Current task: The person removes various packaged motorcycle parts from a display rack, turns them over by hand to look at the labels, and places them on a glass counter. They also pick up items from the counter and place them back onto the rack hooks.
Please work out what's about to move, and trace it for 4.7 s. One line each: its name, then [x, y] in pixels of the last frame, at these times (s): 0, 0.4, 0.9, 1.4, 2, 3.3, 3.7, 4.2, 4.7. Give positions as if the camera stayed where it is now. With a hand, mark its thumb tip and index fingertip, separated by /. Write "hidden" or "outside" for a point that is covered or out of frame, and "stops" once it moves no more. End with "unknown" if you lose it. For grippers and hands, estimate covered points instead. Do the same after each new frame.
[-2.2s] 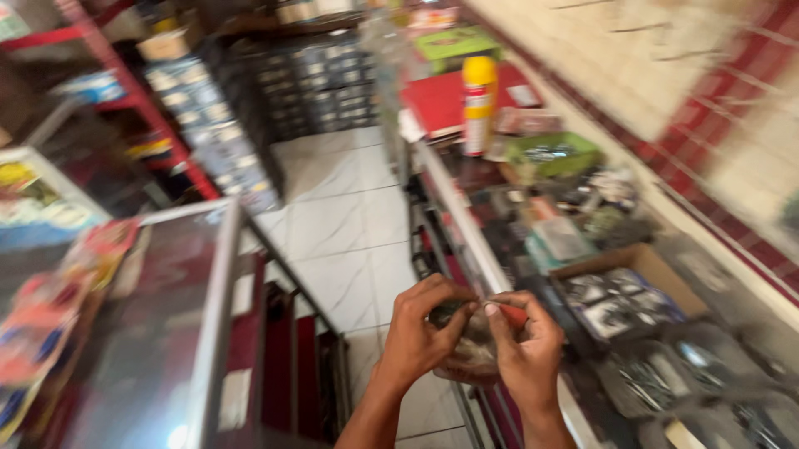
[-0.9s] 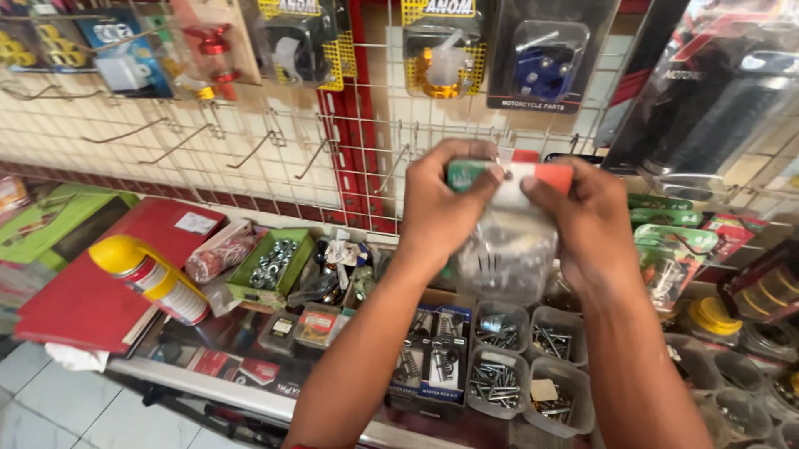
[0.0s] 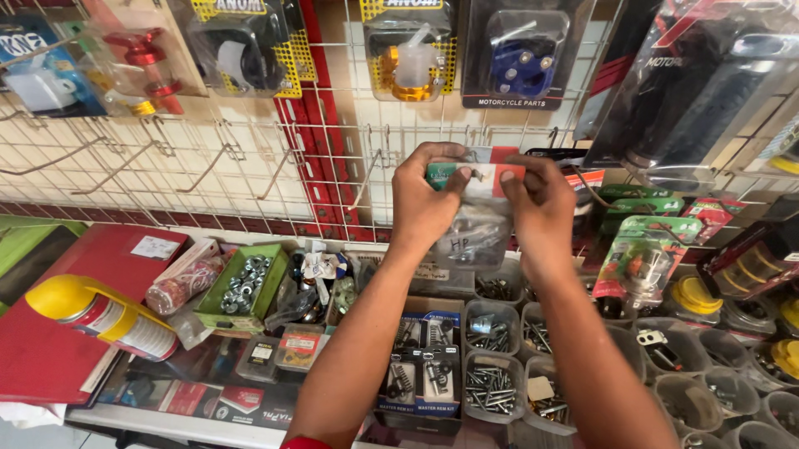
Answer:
black and orange LED bulb pack: [584, 193] [584, 193] [584, 193] [561, 198] [559, 203] [560, 203] [569, 199] stops
left hand: [466, 172]/[461, 154] [466, 186]/[425, 156] [456, 203]/[429, 175] [478, 240]/[429, 203] [486, 245]/[437, 210] [483, 249]/[433, 215] [538, 271]/[514, 234] [551, 177]/[563, 139] [552, 172]/[567, 153]
right hand: [505, 174]/[507, 161] [475, 216]/[534, 170] [477, 224]/[517, 185] [537, 223]/[603, 194] [527, 219]/[621, 190] [544, 224]/[610, 189] [542, 238]/[613, 209] [664, 266]/[740, 245] [635, 261]/[704, 229]

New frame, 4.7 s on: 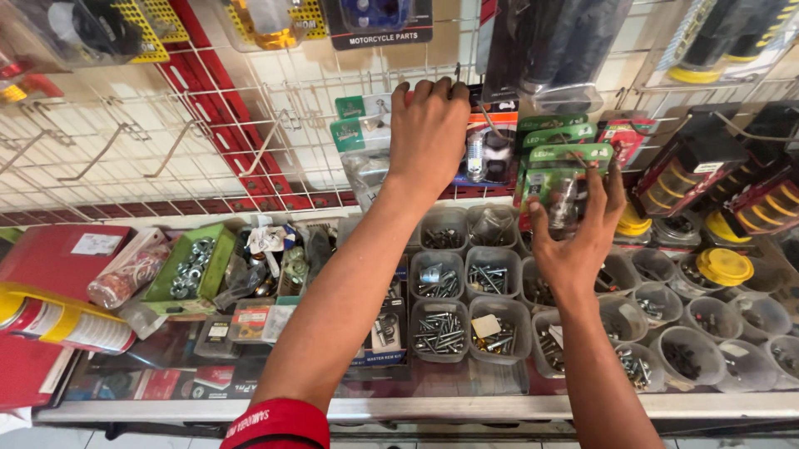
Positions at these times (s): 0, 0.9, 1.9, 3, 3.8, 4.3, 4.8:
left hand: [445, 121]/[457, 98] [443, 177]/[441, 106] outside unknown
right hand: [535, 205]/[591, 165] [472, 237]/[490, 197] outside unknown

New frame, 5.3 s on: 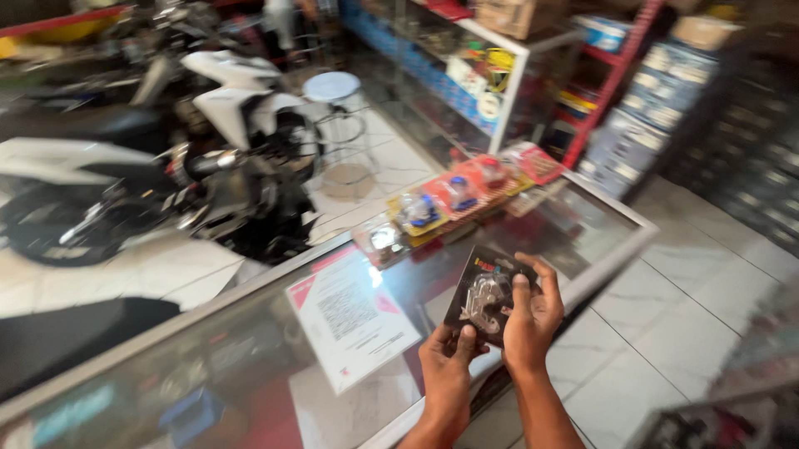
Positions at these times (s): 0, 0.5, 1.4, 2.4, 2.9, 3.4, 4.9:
black blister pack with metal part: [491, 297] [631, 396] outside hidden hidden hidden hidden
left hand: [471, 325]/[477, 321] [588, 410]/[591, 406] outside unknown
right hand: [517, 277]/[519, 257] [674, 393]/[680, 382] outside unknown

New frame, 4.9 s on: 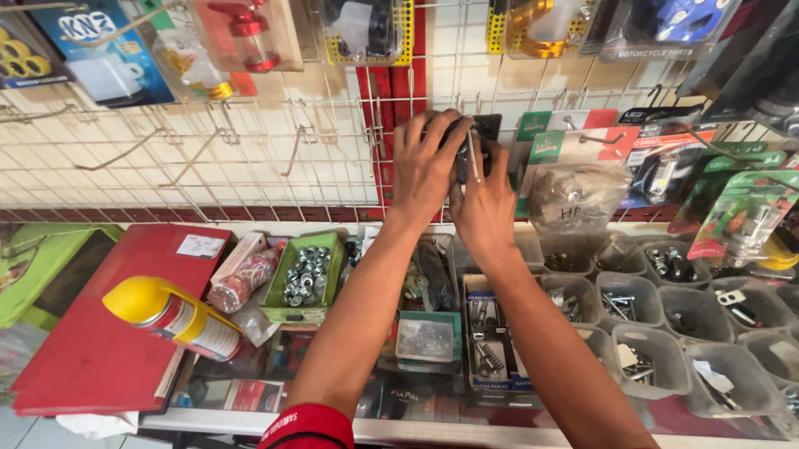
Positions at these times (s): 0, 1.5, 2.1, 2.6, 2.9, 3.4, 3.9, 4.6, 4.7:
black blister pack with metal part: [467, 150] [457, 136] stops
left hand: [452, 152]/[468, 117] [371, 405]/[343, 373] outside unknown
right hand: [458, 184]/[474, 129] [393, 407]/[372, 359] outside unknown

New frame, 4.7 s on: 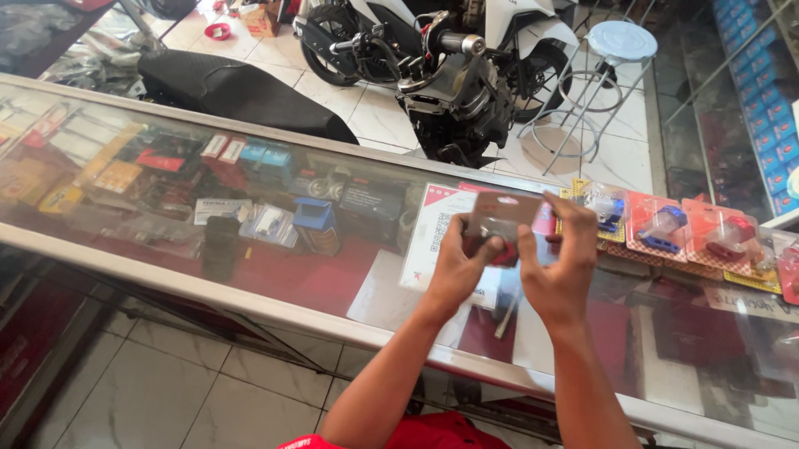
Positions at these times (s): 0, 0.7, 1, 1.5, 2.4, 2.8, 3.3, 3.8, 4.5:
pale blister pack with red and black part: [503, 227] [578, 322] [650, 410] outside outside outside hidden hidden hidden
left hand: [500, 240]/[486, 220] [521, 317]/[542, 327] [587, 374]/[604, 396] outside outside unknown
right hand: [527, 227]/[545, 198] [622, 308]/[626, 293] [715, 414]/[729, 403] outside outside unknown

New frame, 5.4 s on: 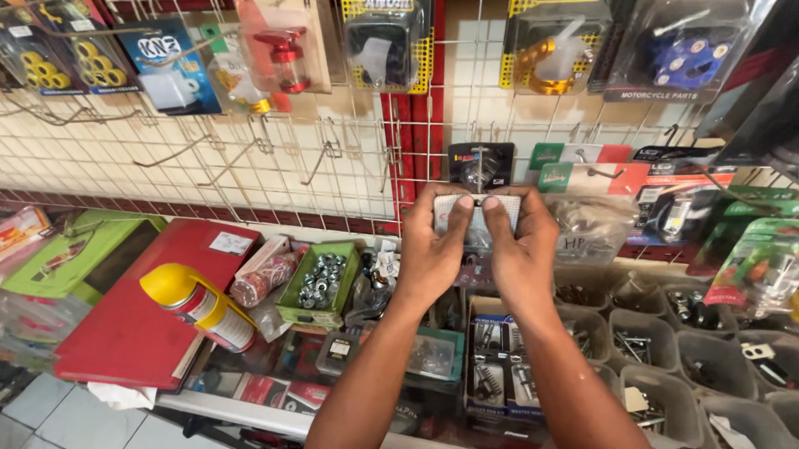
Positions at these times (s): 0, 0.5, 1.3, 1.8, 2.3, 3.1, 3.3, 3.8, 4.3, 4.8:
pale blister pack with red and black part: [477, 231] [481, 215] [480, 182] [478, 181] [477, 180] [478, 183] [479, 182] [470, 189] [470, 189] hidden
left hand: [469, 199]/[468, 200] [473, 183]/[469, 184] [429, 162]/[454, 166] [453, 163]/[458, 159] [456, 160]/[451, 152] [454, 170]/[446, 166] [453, 176]/[444, 168] [421, 270]/[404, 246] [339, 413]/[316, 391] outside
right hand: [492, 201]/[490, 200] [495, 188]/[503, 174] [449, 222]/[484, 168] [452, 217]/[478, 163] [452, 218]/[484, 163] [454, 222]/[490, 166] [447, 227]/[491, 171] [435, 318]/[446, 261] [354, 421]/[339, 375] outside

